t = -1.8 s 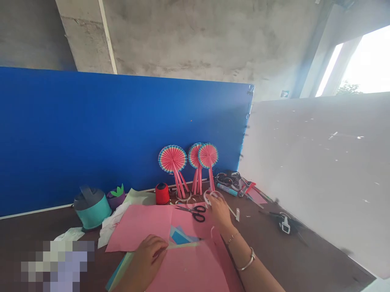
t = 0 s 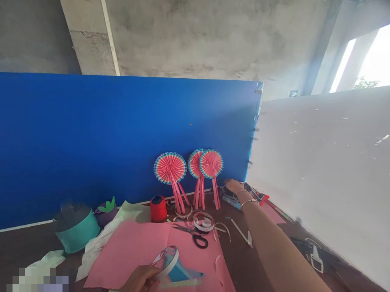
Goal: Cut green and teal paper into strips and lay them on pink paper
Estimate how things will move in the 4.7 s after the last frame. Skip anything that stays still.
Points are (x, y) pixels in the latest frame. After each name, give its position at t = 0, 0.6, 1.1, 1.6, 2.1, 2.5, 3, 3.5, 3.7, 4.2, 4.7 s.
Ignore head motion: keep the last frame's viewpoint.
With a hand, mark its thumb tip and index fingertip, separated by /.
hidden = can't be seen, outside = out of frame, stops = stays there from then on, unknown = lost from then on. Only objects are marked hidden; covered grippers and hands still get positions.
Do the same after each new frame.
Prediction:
white tape roll: hidden (166, 261) (161, 253) (174, 267) (171, 260) (168, 262) (172, 269) (175, 265) (176, 264) (175, 265) (170, 262)
thin white tape roll: (230, 184) (233, 175) (187, 218) (176, 242) stops

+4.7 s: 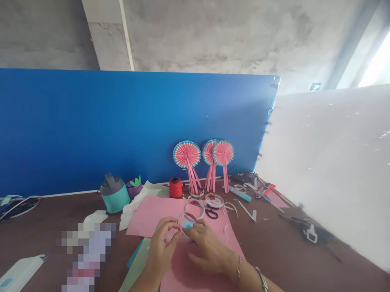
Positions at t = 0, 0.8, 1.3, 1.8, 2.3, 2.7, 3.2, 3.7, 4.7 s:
white tape roll: (188, 225) (191, 221) (194, 217) (192, 219) (209, 215) (229, 226) (228, 233) hidden hidden
white tape strip: hidden hidden (167, 223) (173, 221) (180, 218) (195, 230) (195, 237) stops
left hand: (179, 230)/(180, 230) (188, 241)/(188, 241) (151, 215)/(147, 211) (179, 230)/(183, 223) (163, 218)/(162, 224) (167, 227)/(166, 234) (167, 233)/(167, 238) stops
right hand: (189, 255)/(180, 238) (195, 255)/(180, 233) (193, 233)/(186, 230) (191, 235)/(182, 231) (205, 214)/(210, 226) (234, 228)/(239, 236) (232, 241)/(236, 242) (231, 241)/(231, 246) (229, 241)/(226, 240)

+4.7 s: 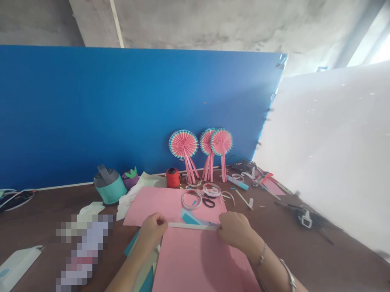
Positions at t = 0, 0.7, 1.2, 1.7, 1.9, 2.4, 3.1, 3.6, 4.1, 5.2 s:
white tape roll: hidden hidden hidden hidden hidden hidden (203, 222) (204, 218) (201, 218) (201, 213)
small pink paper sheet: (196, 260) (196, 260) (196, 260) (196, 260) (196, 260) (196, 260) (177, 261) (173, 259) (185, 260) (190, 259)
white tape strip: (193, 226) (193, 227) (193, 227) (193, 226) (193, 227) (193, 226) (141, 234) (136, 239) hidden hidden
left hand: (165, 223)/(165, 227) (164, 224)/(165, 228) (164, 225)/(165, 229) (163, 225)/(165, 229) (163, 225)/(165, 229) (160, 226)/(165, 218) (184, 223)/(184, 213) (183, 223)/(181, 236) (187, 224)/(188, 232) (189, 223)/(190, 236)
right hand: (225, 228)/(223, 227) (225, 228)/(222, 226) (224, 228)/(222, 226) (225, 227)/(222, 225) (226, 228)/(222, 226) (221, 223)/(222, 226) (199, 220)/(200, 226) (199, 215)/(194, 220) (200, 218)/(195, 219) (200, 215)/(197, 222)

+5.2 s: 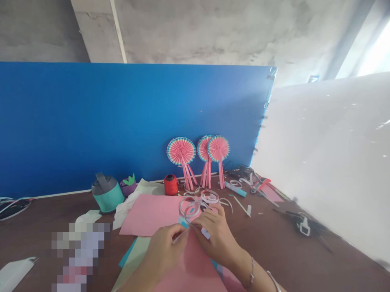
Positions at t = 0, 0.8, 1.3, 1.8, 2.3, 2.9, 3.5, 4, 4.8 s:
white tape roll: (197, 221) (197, 220) (198, 218) (201, 217) (233, 207) (229, 214) stops
small pink paper sheet: (184, 268) (183, 268) (186, 267) (187, 265) (177, 268) (163, 272) (179, 255) (157, 222) (154, 222)
white tape strip: hidden hidden hidden hidden hidden (138, 250) (181, 215) (155, 198) (153, 203)
left hand: (185, 231)/(186, 245) (184, 226)/(189, 238) (188, 223)/(192, 235) (188, 222)/(195, 227) (183, 219)/(175, 233) (187, 234)/(177, 246) (159, 219)/(152, 228) (136, 208)/(132, 220) (129, 213)/(128, 206)
right hand: (196, 223)/(194, 230) (197, 223)/(190, 228) (197, 221)/(193, 225) (196, 216)/(192, 219) (230, 203)/(223, 200) (186, 227)/(192, 239) (206, 205)/(214, 215) (205, 221)/(208, 227) (202, 259)/(197, 257)

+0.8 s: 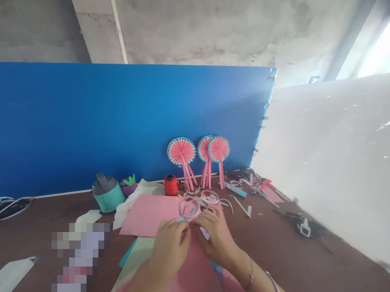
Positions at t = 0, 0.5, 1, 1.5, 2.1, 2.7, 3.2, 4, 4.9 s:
white tape roll: (197, 221) (198, 218) (201, 218) (234, 208) (229, 215) stops
small pink paper sheet: (183, 268) (186, 267) (187, 265) (177, 269) (163, 272) (180, 256) (157, 223) (155, 223) (132, 237)
white tape strip: hidden hidden hidden hidden (138, 250) (181, 216) (155, 199) (153, 203) (133, 214)
pale green paper sheet: hidden hidden hidden hidden hidden hidden (182, 269) (185, 269) (167, 206)
left hand: (184, 227)/(189, 238) (188, 224)/(192, 235) (188, 223)/(195, 228) (183, 219)/(175, 233) (187, 234)/(177, 246) (159, 220)/(152, 229) (136, 208)/(132, 220) (129, 213)/(128, 206) (161, 216)/(160, 209)
right hand: (198, 224)/(190, 229) (197, 221)/(193, 225) (196, 217)/(192, 219) (230, 204)/(223, 201) (186, 228)/(192, 240) (206, 205)/(214, 216) (205, 222)/(208, 227) (202, 260)/(197, 257) (200, 195)/(198, 202)

